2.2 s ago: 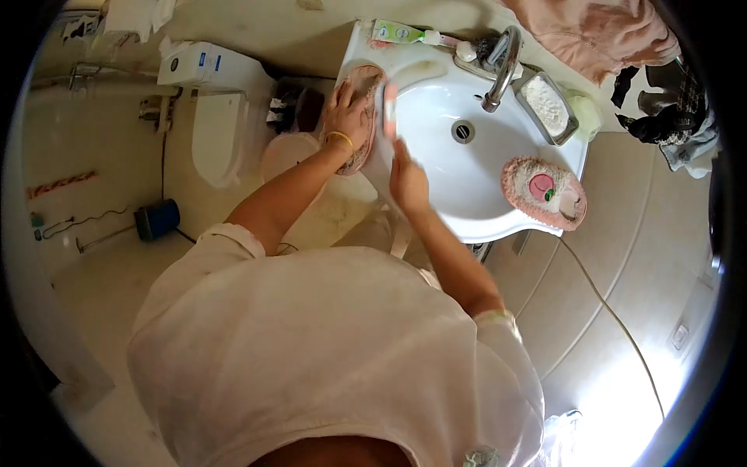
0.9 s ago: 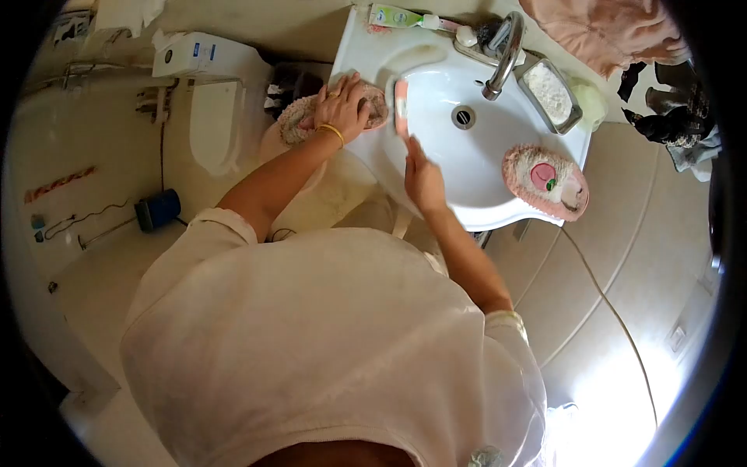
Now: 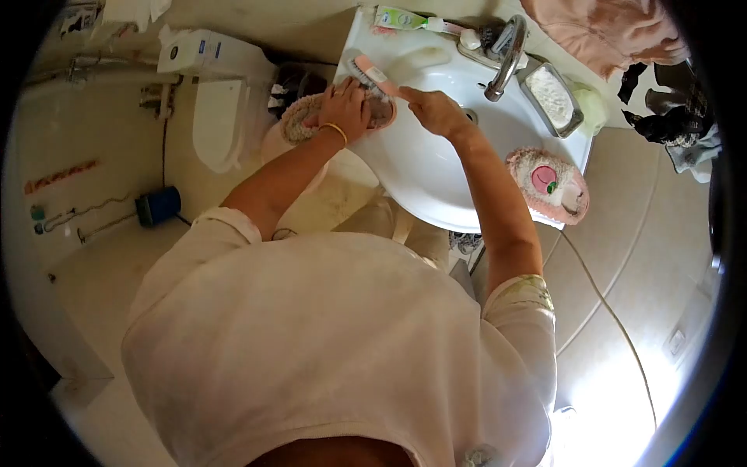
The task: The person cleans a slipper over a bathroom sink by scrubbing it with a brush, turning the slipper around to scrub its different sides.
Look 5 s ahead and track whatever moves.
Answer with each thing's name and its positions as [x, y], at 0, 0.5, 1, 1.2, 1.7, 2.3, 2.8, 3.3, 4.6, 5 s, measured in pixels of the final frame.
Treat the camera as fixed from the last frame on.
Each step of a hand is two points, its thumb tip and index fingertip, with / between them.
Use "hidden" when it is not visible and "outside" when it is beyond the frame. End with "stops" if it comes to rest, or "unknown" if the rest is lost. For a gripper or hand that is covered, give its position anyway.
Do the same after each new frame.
pink fluffy slipper: [340, 113] [335, 110] [342, 99] [342, 98] [344, 96] [340, 97] [334, 115] [336, 112] [342, 109] [344, 106]
pink scrub brush: [381, 79] [403, 109] [382, 96] [390, 86] [378, 123] [399, 80] [397, 153] [377, 125] [380, 99] [381, 125]
left hand: [363, 104]/[359, 92] [360, 94]/[355, 81] [352, 79]/[341, 72] [353, 77]/[342, 70] [354, 81]/[342, 72] [359, 87]/[355, 77] [355, 112]/[339, 86] [357, 112]/[349, 88] [357, 117]/[354, 86] [355, 119]/[359, 86]
right hand: [414, 105]/[403, 90] [418, 155]/[416, 135] [386, 137]/[393, 117] [392, 128]/[397, 109] [386, 162]/[390, 142] [408, 113]/[408, 100] [413, 194]/[414, 180] [402, 161]/[400, 147] [395, 132]/[395, 121] [397, 162]/[398, 148]

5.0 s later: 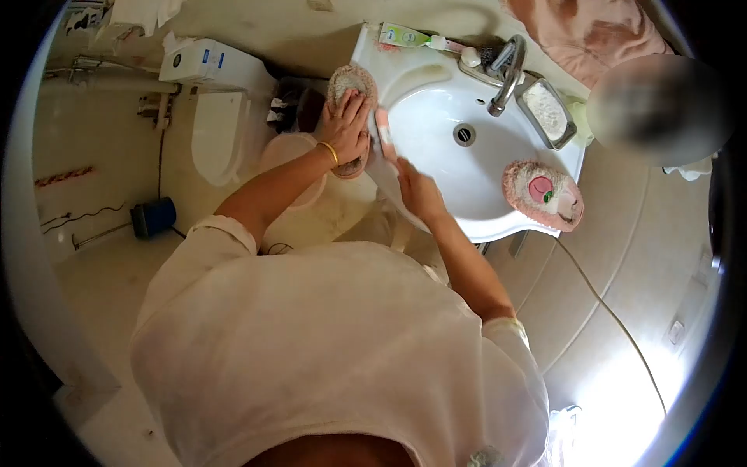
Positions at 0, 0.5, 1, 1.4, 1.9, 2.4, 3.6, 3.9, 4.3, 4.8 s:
pink fluffy slipper: [350, 120] [356, 113] [355, 108] [354, 108] [351, 110] [353, 113] [356, 112] [357, 114] [354, 115] [361, 132]
pink scrub brush: [386, 139] [416, 120] [406, 93] [406, 88] [408, 83] [415, 161] [381, 92] [454, 126] [559, 133] [563, 132]
left hand: [361, 133]/[365, 101] [367, 123]/[367, 83] [376, 102]/[362, 92] [375, 105]/[366, 96] [377, 113]/[373, 100] [383, 135]/[376, 120] [381, 145]/[380, 123] [371, 123]/[359, 101] [362, 122]/[340, 100] [360, 128]/[357, 119]
right hand: [402, 175]/[402, 161] [425, 159]/[427, 150] [413, 128]/[414, 113] [418, 122]/[416, 107] [425, 117]/[426, 100] [433, 200]/[429, 189] [405, 119]/[398, 103] [479, 178]/[476, 156] [567, 162]/[566, 155] [572, 157]/[572, 153]

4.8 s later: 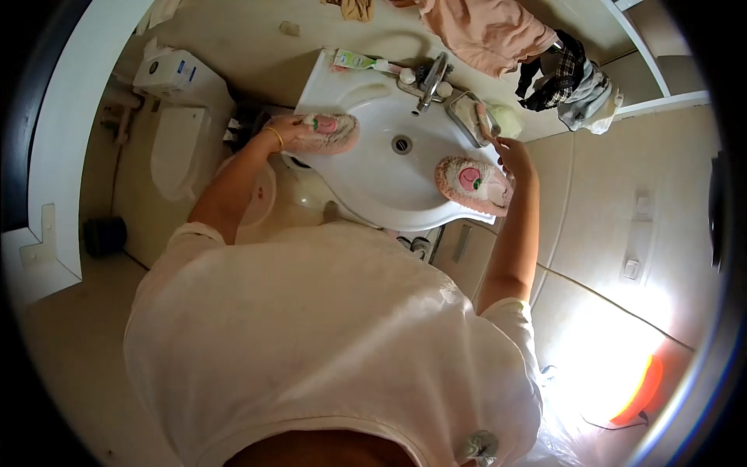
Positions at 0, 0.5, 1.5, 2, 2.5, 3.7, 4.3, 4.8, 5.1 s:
pink fluffy slipper: [315, 133] [328, 126] stops
pink scrub brush: [484, 126] [418, 160] [333, 132] [330, 128] [333, 152] [339, 150] [334, 130] [333, 150] [339, 132]
left hand: [315, 128]/[312, 124] [332, 124]/[333, 116] [327, 165]/[307, 129] [325, 162]/[304, 127] [331, 164]/[303, 125] [333, 169]/[304, 121] stops
right hand: [493, 144]/[495, 143] [445, 188]/[431, 181] [342, 157]/[342, 135] [331, 147]/[329, 128] [359, 187]/[349, 162] [362, 179]/[354, 154] [340, 151]/[333, 129] [348, 183]/[344, 160] [347, 154]/[339, 130]

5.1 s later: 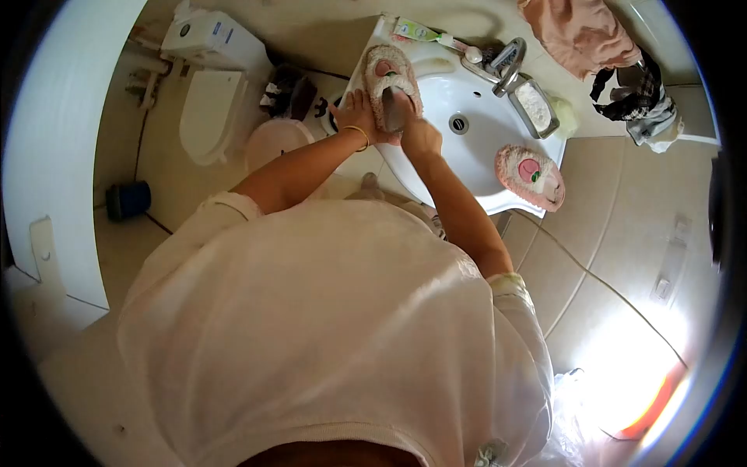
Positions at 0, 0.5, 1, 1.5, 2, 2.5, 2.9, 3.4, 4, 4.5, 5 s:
pink scrub brush: [404, 105] [401, 122] [424, 139] [420, 124] [405, 81] [401, 68] [408, 62] [411, 78] [547, 117] [535, 120] [414, 94]
left hand: [395, 147]/[362, 92] [392, 132]/[366, 84] [385, 104]/[384, 95] [384, 107]/[383, 95] [388, 108]/[385, 99] [384, 107]/[384, 94] [381, 109]/[383, 95] [383, 110]/[382, 96] [381, 107]/[381, 94] [368, 98]/[375, 71] [375, 120]/[374, 86]
right hand: [411, 130]/[404, 103] [419, 164]/[416, 138] [431, 186]/[436, 157] [436, 170]/[431, 133] [424, 127]/[418, 95] [419, 111]/[417, 81] [419, 103]/[422, 76] [430, 112]/[428, 93] [560, 138]/[558, 139] [551, 154]/[543, 154] [437, 132]/[430, 109]

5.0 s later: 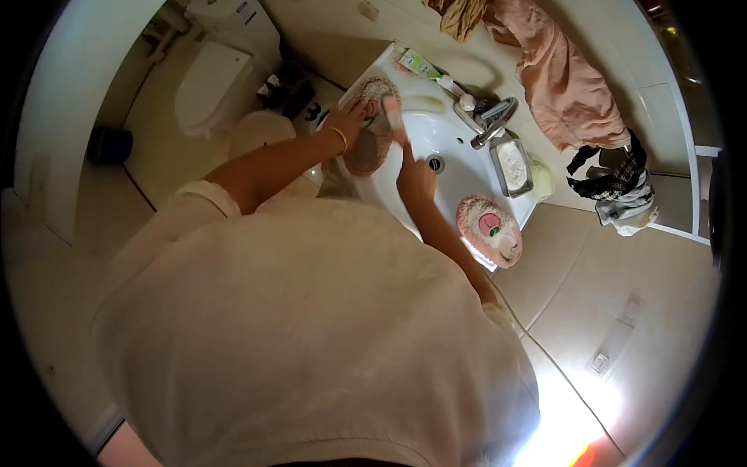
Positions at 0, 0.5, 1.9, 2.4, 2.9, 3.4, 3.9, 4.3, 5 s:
pink scrub brush: [397, 126] [396, 90] [394, 140] [402, 154] [400, 145] [396, 113] [422, 145] [409, 135] [401, 93]
left hand: [355, 140]/[364, 108] [354, 137]/[365, 113] [355, 144]/[369, 112] [377, 139]/[377, 135] [373, 134]/[375, 134] [373, 141]/[371, 142] [360, 138]/[359, 137] [378, 145]/[382, 98] [360, 143]/[382, 112]
right hand: [408, 167]/[408, 144] [407, 133]/[406, 105] [404, 184]/[406, 161] [410, 190]/[414, 175] [406, 169]/[411, 153] [403, 154]/[406, 132] [429, 175]/[431, 166] [420, 171]/[422, 159] [408, 129]/[412, 114]

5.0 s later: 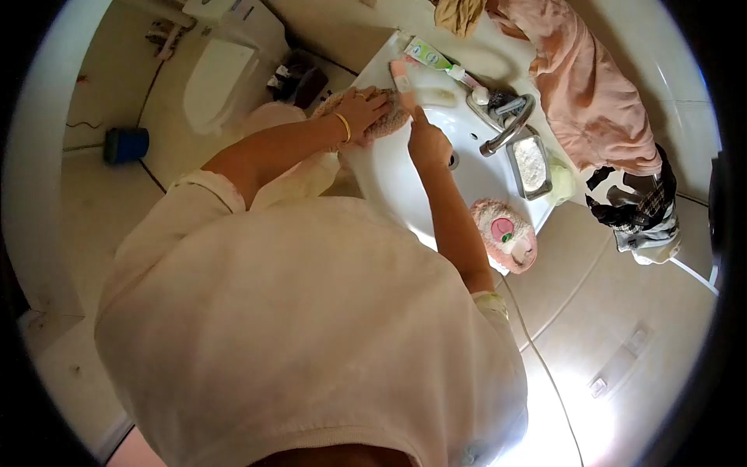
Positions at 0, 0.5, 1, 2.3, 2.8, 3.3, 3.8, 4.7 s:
pink fluffy slipper: [362, 118] [364, 107] [365, 105] [389, 108] [386, 113] [385, 110] [387, 112] [380, 110]
pink scrub brush: [405, 90] [416, 103] [421, 152] [404, 94] [418, 84] [433, 121] [533, 175] [410, 106]
left hand: [363, 145]/[386, 110] [368, 133]/[391, 124] [385, 100]/[367, 88] [374, 87]/[391, 87] [375, 86]/[398, 84] [371, 79]/[401, 83] [356, 75]/[396, 85] [366, 82]/[389, 80]
right hand: [413, 130]/[418, 113] [428, 137]/[434, 123] [434, 195]/[436, 179] [415, 138]/[419, 118] [423, 122]/[429, 106] [444, 160]/[446, 146] [537, 196]/[538, 194] [418, 146]/[421, 129]

